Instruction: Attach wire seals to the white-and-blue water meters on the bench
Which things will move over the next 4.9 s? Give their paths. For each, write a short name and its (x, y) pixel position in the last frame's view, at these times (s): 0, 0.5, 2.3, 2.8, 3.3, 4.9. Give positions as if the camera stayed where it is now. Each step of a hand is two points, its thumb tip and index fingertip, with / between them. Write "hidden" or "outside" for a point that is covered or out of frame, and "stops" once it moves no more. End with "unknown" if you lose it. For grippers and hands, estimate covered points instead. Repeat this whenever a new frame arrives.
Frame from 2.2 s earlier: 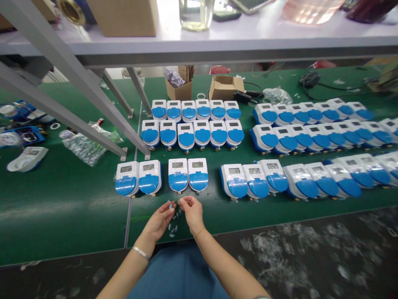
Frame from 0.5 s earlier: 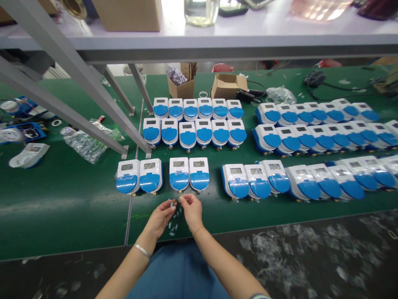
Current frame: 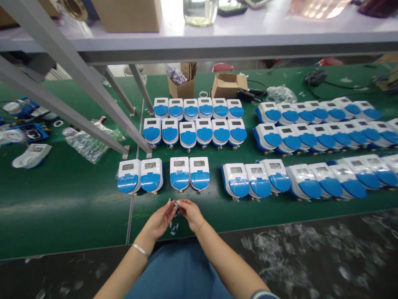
small clear seal with green wire: (175, 204) (177, 206) hidden hidden (178, 200) (180, 195)

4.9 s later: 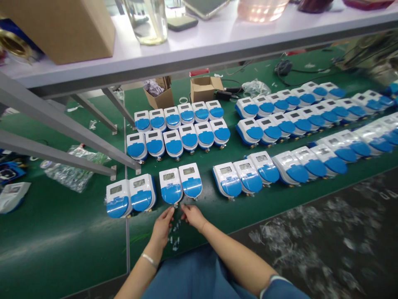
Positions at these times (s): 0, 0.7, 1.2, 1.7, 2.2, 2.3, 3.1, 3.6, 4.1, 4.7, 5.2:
small clear seal with green wire: hidden (173, 228) (152, 236) (136, 244) (139, 228) (141, 221) (143, 216) (145, 212) (147, 218) (142, 226) (139, 227)
left hand: (173, 209)/(173, 208) (172, 226)/(172, 228) (153, 229)/(155, 235) (131, 247)/(136, 254) (140, 224)/(145, 224) (143, 220)/(146, 216) (146, 213)/(148, 211) (148, 209)/(148, 208) (145, 217)/(146, 222) (139, 226)/(142, 222) (143, 231)/(141, 223)
right hand: (183, 205)/(181, 213) (180, 225)/(179, 222) (166, 228)/(163, 226) (151, 226)/(148, 222) (147, 210)/(151, 208) (146, 211)/(149, 212) (147, 214)/(144, 215) (146, 211)/(146, 214) (149, 215)/(149, 216) (149, 222)/(155, 220) (145, 218)/(150, 217)

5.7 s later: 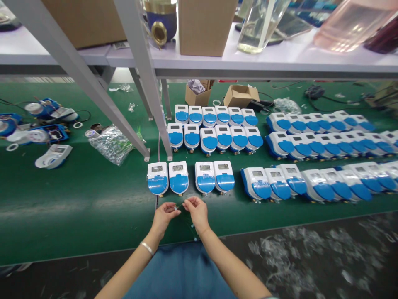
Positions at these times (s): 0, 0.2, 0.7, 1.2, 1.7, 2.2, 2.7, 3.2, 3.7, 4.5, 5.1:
small clear seal with green wire: (176, 208) (176, 208) (176, 208) (176, 206) (178, 208) (178, 210) (179, 207) (181, 208) (181, 207) (181, 203) (181, 200)
left hand: (180, 212)/(175, 204) (180, 212)/(175, 205) (180, 212)/(175, 206) (178, 208)/(173, 202) (175, 207)/(175, 206) (178, 208)/(177, 213) (178, 207)/(177, 208) (181, 206)/(180, 209) (181, 205)/(179, 207) (181, 201)/(180, 204) (181, 200)/(180, 201)
right hand: (185, 200)/(187, 200) (185, 201)/(187, 201) (185, 201)/(187, 201) (183, 200)/(185, 201) (180, 203)/(182, 203) (181, 206)/(181, 207) (182, 206)/(182, 209) (183, 207)/(182, 214) (182, 207)/(183, 211) (181, 204)/(181, 208) (183, 201)/(182, 205)

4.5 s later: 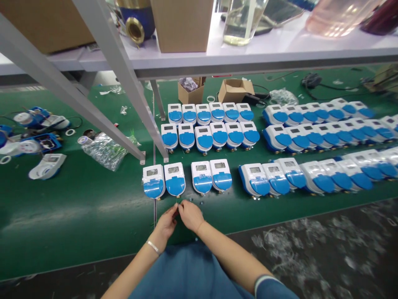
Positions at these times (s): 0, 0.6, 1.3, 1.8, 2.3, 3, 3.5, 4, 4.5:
small clear seal with green wire: hidden hidden hidden hidden hidden (191, 203) (173, 226) (150, 234) (153, 206)
right hand: (179, 207)/(179, 210) (180, 203)/(180, 207) (181, 203)/(181, 206) (181, 199)/(181, 206) (184, 197)/(183, 204) (195, 203)/(193, 204) (176, 222)/(170, 221) (168, 199)/(169, 199) (161, 202)/(159, 203)

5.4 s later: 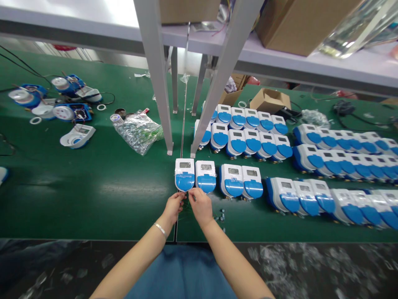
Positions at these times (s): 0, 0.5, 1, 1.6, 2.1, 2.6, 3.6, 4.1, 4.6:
small clear seal with green wire: (185, 197) (185, 197) (183, 197) (184, 198) (183, 194) (184, 193) (178, 206) stops
left hand: (186, 194)/(184, 195) (186, 194)/(184, 195) (185, 194)/(184, 194) (186, 195)/(185, 194) (186, 193)/(184, 192) (188, 189)/(184, 192) (179, 200)/(178, 203) stops
right hand: (192, 193)/(189, 195) (192, 194)/(189, 195) (188, 193)/(185, 195) (192, 196)/(189, 198) (186, 194)/(185, 195) (185, 190)/(188, 193) (193, 204)/(194, 205) (189, 199)/(189, 200) (189, 199)/(189, 201)

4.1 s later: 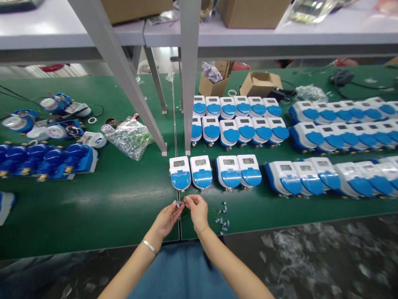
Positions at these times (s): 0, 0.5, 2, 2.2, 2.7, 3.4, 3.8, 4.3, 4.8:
small clear seal with green wire: (178, 204) (179, 203) (180, 204) (181, 205) (182, 204) (182, 201) (181, 198) (181, 197) (184, 195)
left hand: (177, 202)/(180, 203) (177, 202)/(180, 202) (179, 204)/(180, 206) (180, 203)/(180, 206) (183, 203)/(181, 206) (182, 200)/(182, 203) (183, 197)/(182, 201) (183, 196)/(182, 199) (184, 193)/(183, 197)
right hand: (187, 197)/(188, 198) (186, 197)/(187, 198) (183, 201)/(181, 208) (184, 207)/(186, 207) (185, 204)/(186, 207) (185, 203)/(185, 206) (185, 200)/(184, 205) (185, 199)/(184, 202) (184, 195)/(183, 201)

